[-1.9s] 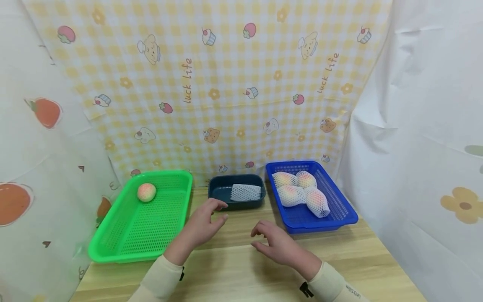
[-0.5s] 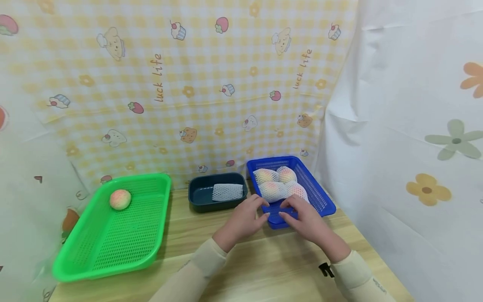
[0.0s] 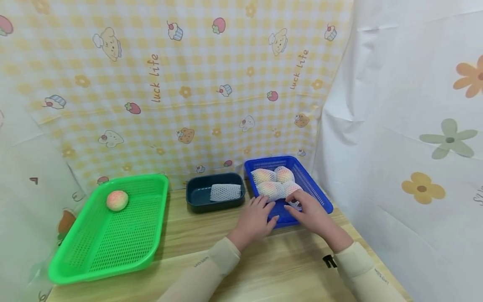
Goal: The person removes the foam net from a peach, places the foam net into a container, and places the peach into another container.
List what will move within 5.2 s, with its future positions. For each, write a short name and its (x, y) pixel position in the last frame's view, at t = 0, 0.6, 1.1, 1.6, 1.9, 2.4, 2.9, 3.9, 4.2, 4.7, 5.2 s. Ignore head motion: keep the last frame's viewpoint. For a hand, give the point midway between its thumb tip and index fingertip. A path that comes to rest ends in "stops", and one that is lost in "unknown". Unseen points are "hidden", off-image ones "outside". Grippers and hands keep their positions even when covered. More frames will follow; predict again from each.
pink and yellow peach: (294, 192) (294, 192) (294, 192) (295, 196) (295, 196) (295, 196) (294, 196) (293, 189) (289, 185) (273, 186) (242, 198)
white foam net sleeve: (293, 192) (293, 192) (293, 192) (294, 198) (294, 199) (294, 199) (294, 200) (294, 193) (288, 186) (273, 187) (240, 198)
left hand: (274, 211) (275, 211) (275, 212) (275, 212) (275, 213) (274, 213) (274, 214) (274, 215) (273, 214) (246, 208) (210, 203)
right hand: (285, 206) (289, 193) (288, 184) (286, 188) (286, 191) (287, 195) (284, 194) (287, 191) (285, 187) (271, 188) (238, 201)

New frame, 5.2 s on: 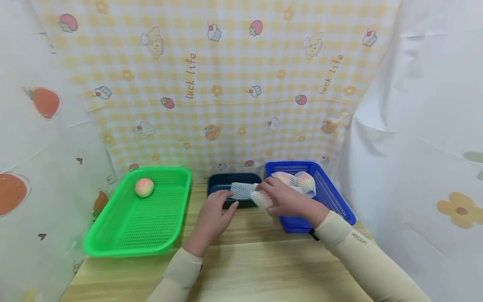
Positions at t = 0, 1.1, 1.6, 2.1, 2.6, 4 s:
pink and yellow peach: (265, 198) (234, 224) (232, 226) (232, 225) (235, 224) (236, 223)
white foam net sleeve: (263, 198) (231, 225) (229, 227) (229, 225) (234, 224) (234, 223)
left hand: (233, 200) (211, 199) (213, 200) (215, 204) (217, 207) (216, 210)
right hand: (260, 201) (227, 228) (225, 229) (225, 224) (235, 213) (232, 221)

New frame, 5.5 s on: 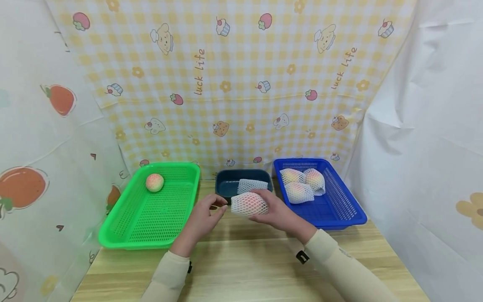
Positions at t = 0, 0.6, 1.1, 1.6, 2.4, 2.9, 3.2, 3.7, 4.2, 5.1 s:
pink and yellow peach: (252, 204) (251, 205) (249, 207) (245, 208) (241, 209) (238, 209) (236, 209) stops
left hand: (223, 208) (228, 208) (233, 211) (235, 211) (235, 212) (234, 212) (233, 215) (234, 211) stops
right hand: (246, 205) (245, 207) (243, 209) (240, 211) (237, 213) (238, 213) (239, 213) (243, 213) stops

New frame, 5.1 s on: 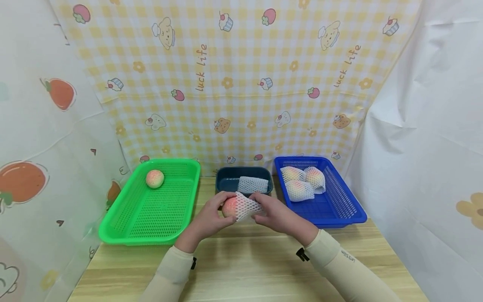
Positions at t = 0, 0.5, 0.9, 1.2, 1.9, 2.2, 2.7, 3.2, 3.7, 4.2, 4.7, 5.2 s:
pink and yellow peach: (235, 207) (232, 207) (228, 205) (225, 206) (222, 206) (220, 206) stops
white foam net sleeve: (248, 206) (251, 207) (246, 193) (246, 179) (245, 165) (244, 174) (244, 183) (245, 184) (246, 184) (247, 184) (251, 185) (251, 185)
left hand: (236, 208) (235, 206) (230, 205) (227, 205) (224, 205) (222, 204) stops
right hand: (247, 211) (251, 209) (254, 193) (253, 178) (251, 166) (250, 172) (243, 187) (244, 187) (248, 189) (247, 185) (247, 189) (249, 204)

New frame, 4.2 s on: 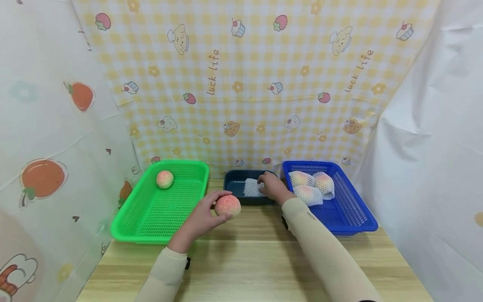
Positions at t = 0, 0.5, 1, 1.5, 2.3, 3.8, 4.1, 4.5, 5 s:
pink and yellow peach: (228, 206) (226, 206) (226, 206) (226, 209) (207, 194) (176, 159) (176, 160) (178, 167) (182, 174)
left hand: (229, 205) (228, 205) (228, 205) (227, 208) (206, 193) (174, 154) (174, 155) (176, 163) (179, 169)
right hand: (255, 187) (255, 192) (256, 207) (257, 220) (260, 224) (262, 229) stops

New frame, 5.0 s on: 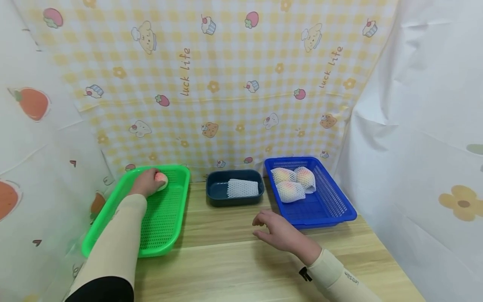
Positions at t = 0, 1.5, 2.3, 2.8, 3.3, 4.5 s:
left hand: (157, 176) (169, 171) (227, 215) (229, 217) (255, 209) (296, 213)
right hand: (250, 231) (251, 231) (251, 230) (252, 229) (277, 214) (300, 203)

